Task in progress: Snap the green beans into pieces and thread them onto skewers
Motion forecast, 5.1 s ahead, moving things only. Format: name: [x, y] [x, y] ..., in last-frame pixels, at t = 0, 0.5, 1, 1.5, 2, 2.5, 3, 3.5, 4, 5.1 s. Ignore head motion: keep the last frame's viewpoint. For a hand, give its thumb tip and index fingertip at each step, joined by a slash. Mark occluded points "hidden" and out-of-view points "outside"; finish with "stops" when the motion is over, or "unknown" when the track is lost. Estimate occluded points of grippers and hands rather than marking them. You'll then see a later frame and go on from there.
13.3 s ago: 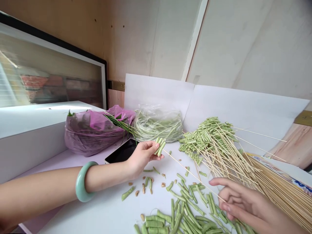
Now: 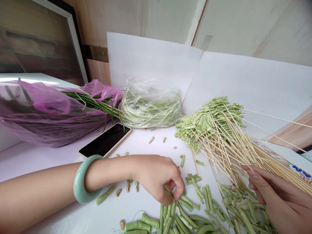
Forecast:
bamboo skewer with green bean pieces: [216, 157] [222, 154] [218, 155] [211, 157] [211, 156] [211, 157] stops
short green bean piece: hidden hidden [170, 134] [171, 131] [171, 131] [171, 130] [171, 130] [171, 130] [171, 131] [177, 135]
left hand: [168, 201]/[174, 204] [156, 184]/[159, 196] [173, 136]/[172, 133] [176, 133]/[172, 129] [175, 134]/[172, 129] [175, 133]/[171, 129] [172, 134]/[171, 129] [173, 134]/[171, 130] [176, 136]/[172, 131] [183, 141]/[178, 144]

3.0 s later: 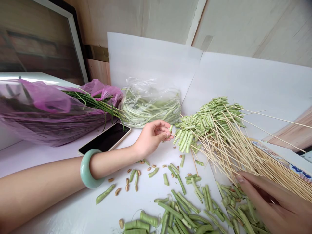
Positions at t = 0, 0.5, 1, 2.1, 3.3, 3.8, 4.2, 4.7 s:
bamboo skewer with green bean pieces: [211, 157] [210, 158] [211, 158] [210, 159] [218, 145] [273, 109] [247, 123] hidden
short green bean piece: [171, 130] [170, 130] [171, 130] [177, 135] [169, 129] [232, 77] hidden hidden
left hand: [172, 133]/[171, 129] [173, 134]/[171, 129] [176, 136]/[171, 130] [183, 140]/[177, 143] [179, 138]/[175, 137] [181, 151]/[176, 137] [180, 154]/[175, 141] [180, 158]/[177, 144]
right hand: [247, 181]/[242, 177] [245, 181]/[241, 178] [245, 182]/[240, 179] [241, 178]/[234, 175] [285, 168]/[274, 164] outside [286, 154]/[294, 154] outside

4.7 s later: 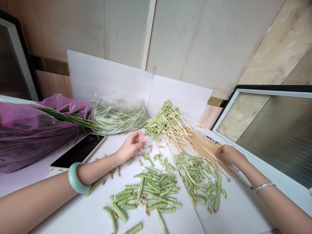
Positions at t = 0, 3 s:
left hand: [146, 144]/[144, 136] [140, 167]/[144, 169]
right hand: [216, 149]/[218, 148] [187, 126]/[182, 122]

